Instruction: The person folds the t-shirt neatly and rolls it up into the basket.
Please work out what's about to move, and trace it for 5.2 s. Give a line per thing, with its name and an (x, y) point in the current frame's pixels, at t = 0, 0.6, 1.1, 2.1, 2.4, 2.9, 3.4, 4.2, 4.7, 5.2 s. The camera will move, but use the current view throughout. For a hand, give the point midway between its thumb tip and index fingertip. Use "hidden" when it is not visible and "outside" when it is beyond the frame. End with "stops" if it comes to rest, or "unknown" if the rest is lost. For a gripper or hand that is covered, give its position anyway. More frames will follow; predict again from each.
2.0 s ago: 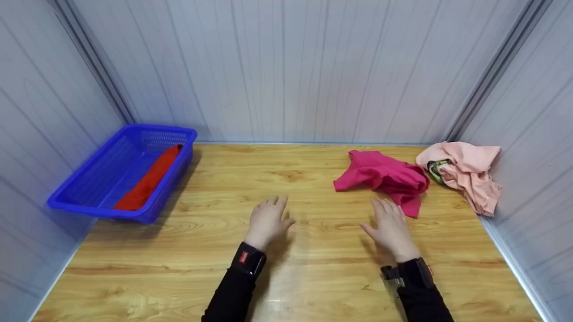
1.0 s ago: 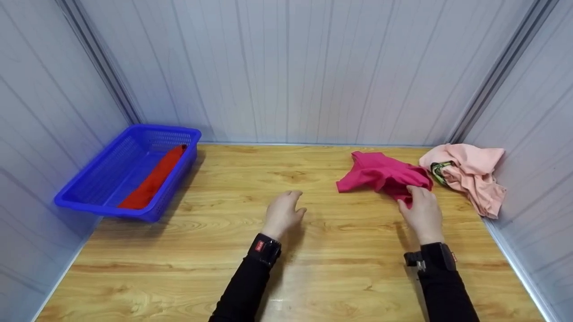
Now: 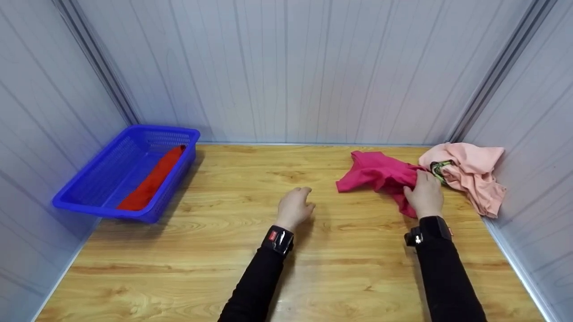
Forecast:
magenta t-shirt: (385, 176) (383, 177) (372, 183) (355, 194) (353, 196) (351, 197) (346, 192) (336, 181) (331, 183) (329, 190)
left hand: (309, 195) (312, 193) (320, 187) (319, 184) (318, 186) (309, 179) (303, 165) (293, 141) (288, 134) (286, 145)
right hand: (410, 177) (406, 178) (392, 172) (360, 179) (358, 176) (358, 175) (358, 171) (356, 152) (348, 155) (344, 163)

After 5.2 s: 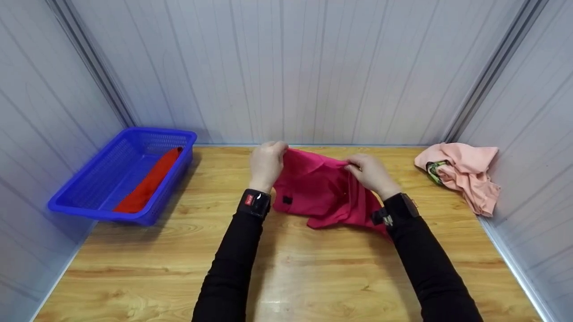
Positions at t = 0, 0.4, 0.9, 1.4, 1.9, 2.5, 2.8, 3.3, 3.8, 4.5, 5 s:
magenta t-shirt: (326, 191) (328, 194) (329, 194) (330, 196) (331, 196) (331, 196) (331, 197) (331, 197) (329, 197) (334, 190) (336, 197)
left hand: (283, 146) (284, 161) (285, 173) (282, 190) (289, 202) (286, 207) (285, 207) (284, 205) (283, 205) (269, 188) (257, 183)
right hand: (341, 164) (344, 165) (351, 167) (358, 169) (367, 183) (377, 207) (384, 222) (388, 247) (389, 239) (409, 204) (416, 191)

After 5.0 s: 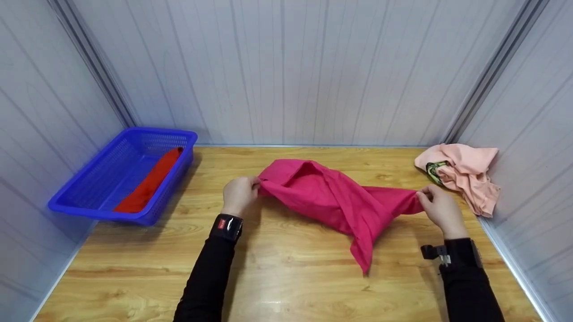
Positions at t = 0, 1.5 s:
left hand: (257, 183) (242, 179)

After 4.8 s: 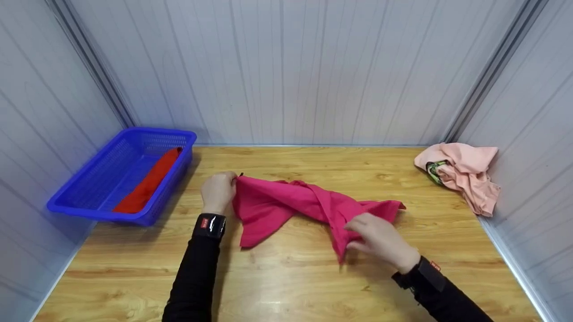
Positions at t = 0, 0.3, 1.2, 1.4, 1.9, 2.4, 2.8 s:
left hand: (233, 178) (234, 178) (232, 184) (232, 186) (246, 210) (249, 242) (246, 242)
right hand: (343, 237) (335, 247) (350, 242) (352, 240) (360, 233) (367, 222) (376, 203)

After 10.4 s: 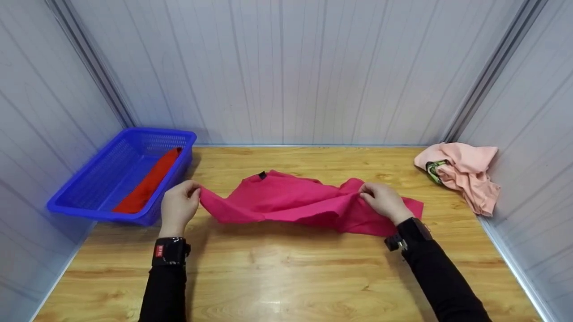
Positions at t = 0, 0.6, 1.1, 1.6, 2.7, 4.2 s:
left hand: (198, 186) (200, 189) (199, 193) (200, 193) (212, 199) (215, 187)
right hand: (358, 194) (356, 195) (358, 203) (353, 205) (341, 229) (423, 202)

